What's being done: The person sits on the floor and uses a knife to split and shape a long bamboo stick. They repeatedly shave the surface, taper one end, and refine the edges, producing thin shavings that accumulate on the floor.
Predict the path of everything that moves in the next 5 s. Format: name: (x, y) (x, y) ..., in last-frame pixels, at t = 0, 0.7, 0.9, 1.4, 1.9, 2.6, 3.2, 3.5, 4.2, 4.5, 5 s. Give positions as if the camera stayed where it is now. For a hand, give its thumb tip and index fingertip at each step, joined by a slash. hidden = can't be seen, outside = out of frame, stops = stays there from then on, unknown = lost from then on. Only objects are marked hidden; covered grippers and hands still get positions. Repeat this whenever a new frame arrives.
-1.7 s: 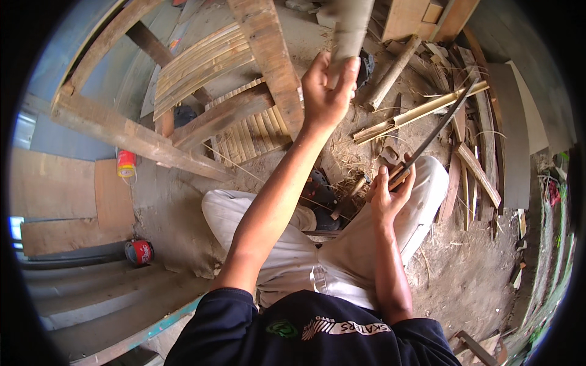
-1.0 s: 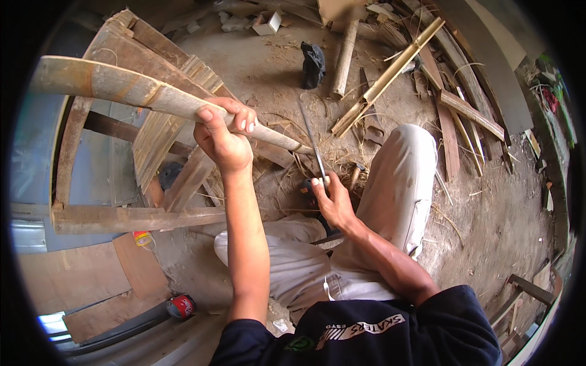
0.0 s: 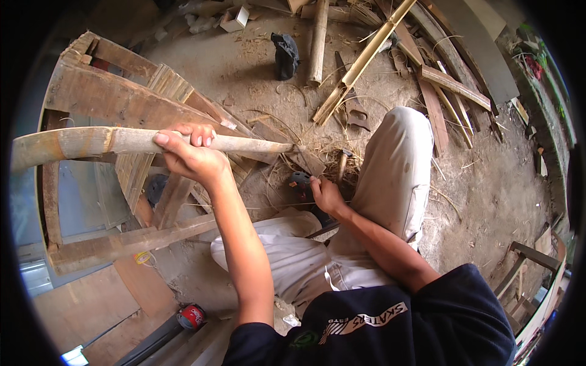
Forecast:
long split bamboo strip: (151, 141) (144, 128) (144, 128) (146, 123) (159, 143) (156, 140) (153, 155) (146, 147) (121, 100) (117, 66) (126, 86)
long machete knife: (307, 167) (293, 154) (305, 162) (296, 165) (287, 151) (285, 162) (303, 170) stops
left hand: (152, 139)/(186, 134) (152, 126)/(185, 123) (156, 122)/(183, 117) (145, 138)/(177, 108) (178, 133)/(192, 132) (163, 145)/(186, 139) (156, 156)/(179, 147) (152, 143)/(173, 141) (175, 108)/(192, 98) (173, 103)/(199, 81) unknown
right hand: (314, 176)/(316, 191) (306, 176)/(310, 193) (310, 178)/(312, 197) (308, 186)/(309, 200) (298, 178)/(302, 186) (298, 187)/(302, 193) (309, 188)/(312, 199) (313, 190)/(316, 203) (311, 186)/(309, 197) stops

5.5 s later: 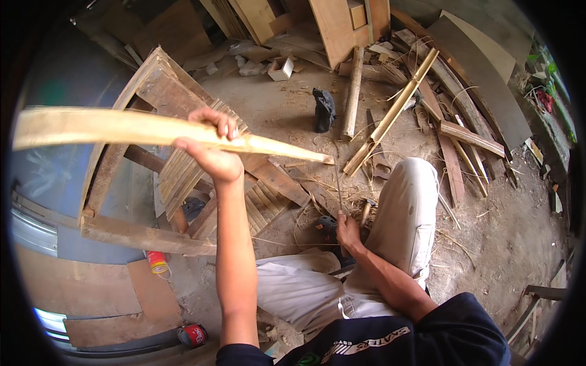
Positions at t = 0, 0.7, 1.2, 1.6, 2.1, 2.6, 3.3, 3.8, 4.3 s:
long split bamboo strip: (179, 132) (205, 187) (210, 183) (212, 181) (214, 179) (222, 151) (223, 135) (223, 119) (215, 115)
long machete knife: (340, 188) (307, 176) (282, 178) (274, 181) (310, 187) (314, 170) (322, 166) (316, 189) (302, 189)
left hand: (158, 148)/(210, 112) (122, 243)/(168, 194) (119, 239)/(168, 192) unknown
right hand: (340, 211)/(340, 225) (313, 199)/(318, 210) (299, 209)/(305, 214) (303, 211)/(306, 210) (316, 202)/(318, 204) (317, 187)/(323, 196) (323, 188)/(328, 199) (325, 211)/(329, 226) (317, 218)/(324, 231)

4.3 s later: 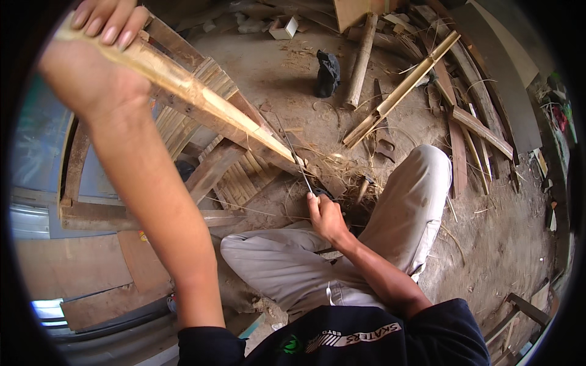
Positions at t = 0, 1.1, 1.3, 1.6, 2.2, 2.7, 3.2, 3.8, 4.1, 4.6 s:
long split bamboo strip: (183, 84) (184, 110) (197, 113) (204, 111) (212, 114) (198, 123) (198, 124) (195, 119) (202, 120) (203, 107)
long machete knife: (297, 162) (310, 175) (302, 171) (311, 182) (317, 185) (314, 182) (323, 182) (325, 184) (318, 183) (320, 177)
right hand: (311, 196)/(318, 209) (318, 197)/(319, 209) (317, 198)/(318, 212) (321, 199)/(323, 212) (320, 200)/(322, 213) (322, 197)/(324, 213) (326, 200)/(329, 212) (328, 202)/(330, 216) (322, 203)/(323, 215) (330, 204)/(328, 219)

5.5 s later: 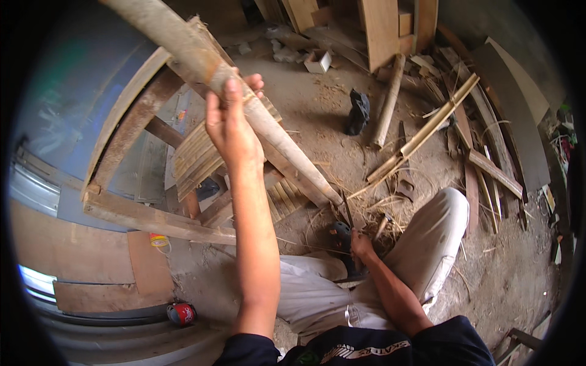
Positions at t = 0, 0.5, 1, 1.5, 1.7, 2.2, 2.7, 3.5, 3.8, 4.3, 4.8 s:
long split bamboo strip: (243, 101) (304, 71) (399, 102) (400, 165) (394, 169) (377, 166) (360, 157) (359, 172) (356, 167) (358, 179) (357, 179)
long machete knife: (349, 212) (354, 195) (456, 103) (484, 107) (465, 98) (407, 151) (360, 219) (334, 215) (332, 209) (377, 157) (379, 170)
left hand: (229, 80)/(232, 71) (331, 146)/(341, 147) (371, 167)/(362, 164) (356, 254)/(359, 259) (348, 267)/(350, 274) (352, 249)/(352, 249) (356, 250)/(350, 243) (361, 233)/(358, 223) (360, 231)/(358, 220) (359, 242)/(360, 237) (348, 260)/(349, 252)
right hand: (351, 225)/(349, 243) (358, 215)/(354, 232) (408, 151)/(408, 160) (424, 127)/(432, 140) (416, 124)/(421, 133) (400, 191)/(393, 203) (363, 226)/(366, 222) (376, 212)/(379, 202) (377, 206)/(380, 200) (409, 168)/(411, 165) (398, 180)/(401, 180)

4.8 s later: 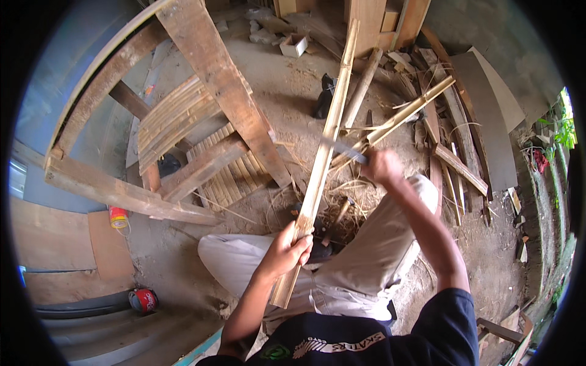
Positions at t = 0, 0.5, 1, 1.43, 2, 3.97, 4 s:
long split bamboo strip: (324, 156) (328, 161) (330, 158) (339, 146) (337, 152) (324, 168) (323, 164)
long machete knife: (346, 151) (350, 121) (365, 104) (378, 89) (399, 101) (301, 177) (299, 178)
left hand: (313, 237)/(314, 229) (306, 254)/(307, 245) (298, 268)/(299, 261) (303, 257)/(303, 251) (278, 264)/(271, 266) (308, 235)/(308, 208) (307, 235)/(307, 208)
right hand: (365, 163)/(368, 163) (370, 153)/(371, 154) (384, 127)/(388, 128) (374, 123)/(372, 127) (375, 112)/(373, 121) (333, 201)/(338, 199) (332, 202)/(336, 200)

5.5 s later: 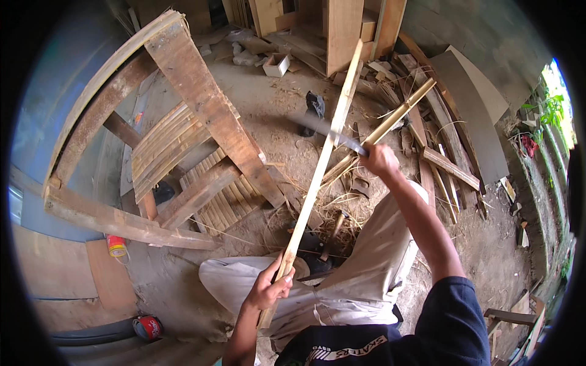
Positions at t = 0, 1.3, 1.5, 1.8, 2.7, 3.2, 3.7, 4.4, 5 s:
long split bamboo strip: (320, 174) (314, 179) (316, 180) (294, 178) (315, 179) (312, 169) (311, 174) (313, 178) (310, 186)
long machete knife: (337, 136) (334, 149) (342, 146) (331, 162) (329, 170) (318, 190) (295, 205) (299, 206) (301, 193)
left hand: (291, 279)/(287, 251) (301, 259)/(295, 232) (306, 262)/(298, 234) (289, 249)/(291, 228) (307, 246)/(306, 220) (299, 249)/(299, 221) (299, 251)/(303, 232) (299, 246)/(303, 235) (301, 251)/(300, 248)
right hand: (364, 152)/(367, 152) (319, 185)/(321, 192) (326, 179)/(327, 185) (331, 188)/(338, 198) (343, 192)/(346, 192) (340, 191)/(341, 187) (336, 200)/(335, 197) (333, 206)/(335, 200) (334, 199)/(343, 198)

